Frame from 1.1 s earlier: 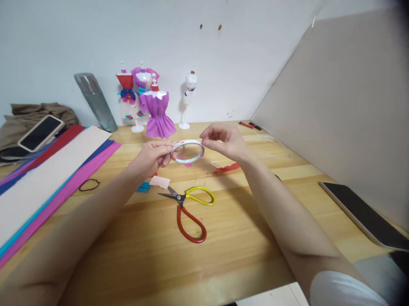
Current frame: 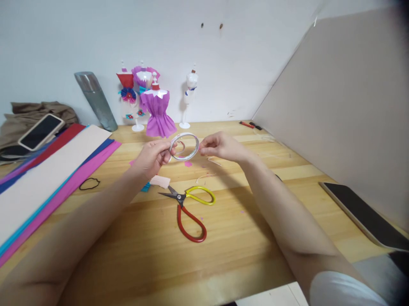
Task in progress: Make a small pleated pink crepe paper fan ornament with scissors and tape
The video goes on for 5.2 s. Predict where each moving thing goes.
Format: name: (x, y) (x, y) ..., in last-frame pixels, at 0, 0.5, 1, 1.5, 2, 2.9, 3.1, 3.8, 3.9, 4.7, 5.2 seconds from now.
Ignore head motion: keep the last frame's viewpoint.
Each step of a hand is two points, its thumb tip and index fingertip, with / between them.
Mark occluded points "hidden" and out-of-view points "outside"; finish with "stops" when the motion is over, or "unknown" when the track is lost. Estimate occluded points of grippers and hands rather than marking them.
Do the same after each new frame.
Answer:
red crepe paper scrap: (211, 155) (213, 154) (217, 155) (208, 152) (199, 156) (210, 148) (214, 152) (207, 162) (207, 157) (207, 154) (205, 151)
right hand: (199, 151)/(200, 154) (205, 140)/(212, 147) (214, 157)/(219, 157) (210, 166)/(209, 167) (206, 168)/(205, 171) (209, 145)/(209, 151) (209, 140)/(210, 149) (206, 151)/(206, 148) (208, 149)/(206, 150) (208, 151)/(203, 148) (205, 147)/(203, 150)

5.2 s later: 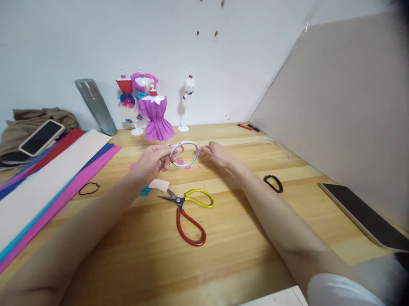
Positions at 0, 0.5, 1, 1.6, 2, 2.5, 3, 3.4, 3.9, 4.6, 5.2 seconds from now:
red crepe paper scrap: (204, 154) (206, 151) (201, 148) (194, 152) (199, 159) (201, 156) (208, 172) (200, 184) (193, 181) (206, 177) (208, 176)
right hand: (204, 150)/(203, 153) (206, 146)/(203, 146) (199, 150)/(199, 151) (194, 152)/(193, 155) (199, 159)/(196, 161) (207, 159)/(204, 161) (211, 172)/(207, 175) (204, 187)/(201, 187) (194, 182)/(189, 178) (208, 176)/(207, 179) (211, 161)/(212, 164)

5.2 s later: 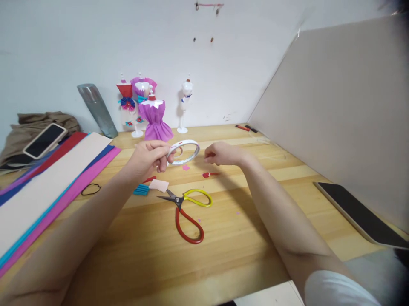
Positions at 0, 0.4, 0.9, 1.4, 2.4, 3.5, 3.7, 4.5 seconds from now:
white tape roll: (183, 152) (178, 160) (168, 168) (171, 168) (173, 167) (172, 172) (170, 172) (164, 174)
left hand: (171, 149)/(172, 158) (166, 165)/(167, 172) (158, 175)/(159, 182) (154, 174)/(156, 181) (155, 173)/(152, 183) (158, 174)/(159, 172) (160, 178)/(156, 183) (161, 180)/(156, 185)
right hand: (209, 161)/(210, 165) (185, 177)/(188, 180) (186, 168)/(173, 161) (179, 173)/(178, 173) (180, 170)/(183, 171) (178, 176)/(179, 180) (177, 175)/(172, 172) (175, 164)/(175, 166)

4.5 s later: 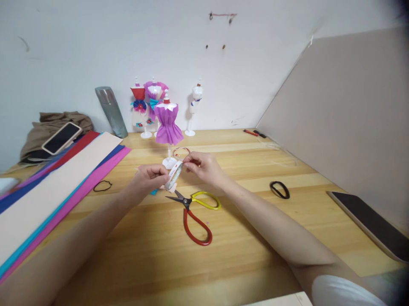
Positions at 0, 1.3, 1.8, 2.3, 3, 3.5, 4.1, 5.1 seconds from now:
white tape roll: (174, 174) (179, 171) (179, 173) (182, 177) (197, 195) (203, 157) (209, 153) (209, 155)
left hand: (172, 179)/(167, 184) (173, 179)/(168, 185) (172, 179)/(169, 186) (174, 184)/(171, 192) (179, 195)/(177, 203) (160, 163)/(165, 170) (167, 169)/(167, 175) (161, 184)/(166, 183)
right hand: (184, 164)/(185, 167) (177, 170)/(183, 177) (211, 171)/(226, 171) (213, 160)/(216, 162) (205, 190)/(201, 196) (214, 160)/(212, 160) (219, 159)/(209, 158) (193, 161)/(186, 162)

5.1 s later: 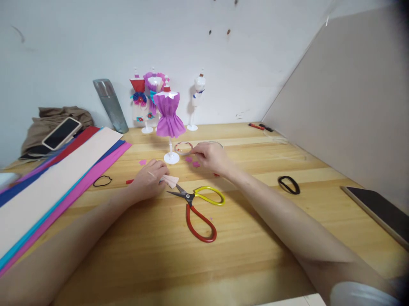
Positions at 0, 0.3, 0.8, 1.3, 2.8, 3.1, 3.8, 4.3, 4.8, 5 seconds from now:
scissors with red and yellow handles: (196, 205) (196, 205) (196, 205) (196, 205) (183, 198) (188, 183) (188, 162) (184, 165) stops
pale pink pleated crepe paper piece: (169, 180) (169, 179) (173, 173) (173, 172) (159, 165) (154, 151) (155, 163) (156, 161) stops
blue pleated crepe paper piece: (159, 179) (159, 179) (159, 179) (159, 179) (159, 179) (146, 181) (161, 178) stops
left hand: (162, 179)/(167, 178) (162, 176)/(164, 179) (168, 176)/(166, 179) (170, 173)/(174, 175) (164, 163)/(161, 171) (157, 156)/(157, 160) (163, 159)/(161, 166) stops
right hand: (195, 155)/(188, 156) (184, 167)/(176, 167) (172, 180)/(169, 171) (174, 175)/(174, 175) (193, 201)/(186, 194) (197, 189)/(182, 178) (189, 165)/(182, 157) stops

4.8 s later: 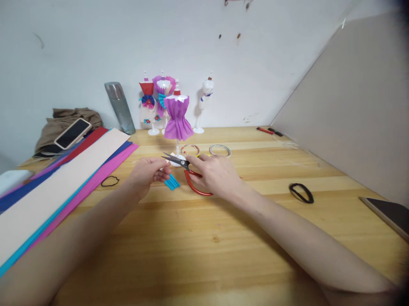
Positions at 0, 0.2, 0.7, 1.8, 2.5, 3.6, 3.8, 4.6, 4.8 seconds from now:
scissors with red and yellow handles: (192, 168) (192, 167) (198, 200) (194, 208) stops
pale pink pleated crepe paper piece: (167, 164) (167, 162) (168, 153) (184, 173) (182, 173) (193, 187) (187, 174) (182, 166) (183, 166)
left hand: (171, 162)/(171, 167) (172, 161)/(170, 169) (162, 156)/(166, 155) (181, 174)/(184, 176) (178, 174)/(177, 178) (181, 186)/(180, 192) (179, 176)/(174, 184) (175, 169)/(168, 182) (176, 170)/(170, 180)
right hand: (193, 169)/(189, 160) (193, 168)/(189, 160) (206, 202)/(194, 197) (189, 174)/(192, 178) (188, 174)/(190, 178) (187, 176)/(194, 180) (186, 173)/(200, 179) (184, 175)/(194, 178) (183, 173)/(193, 179)

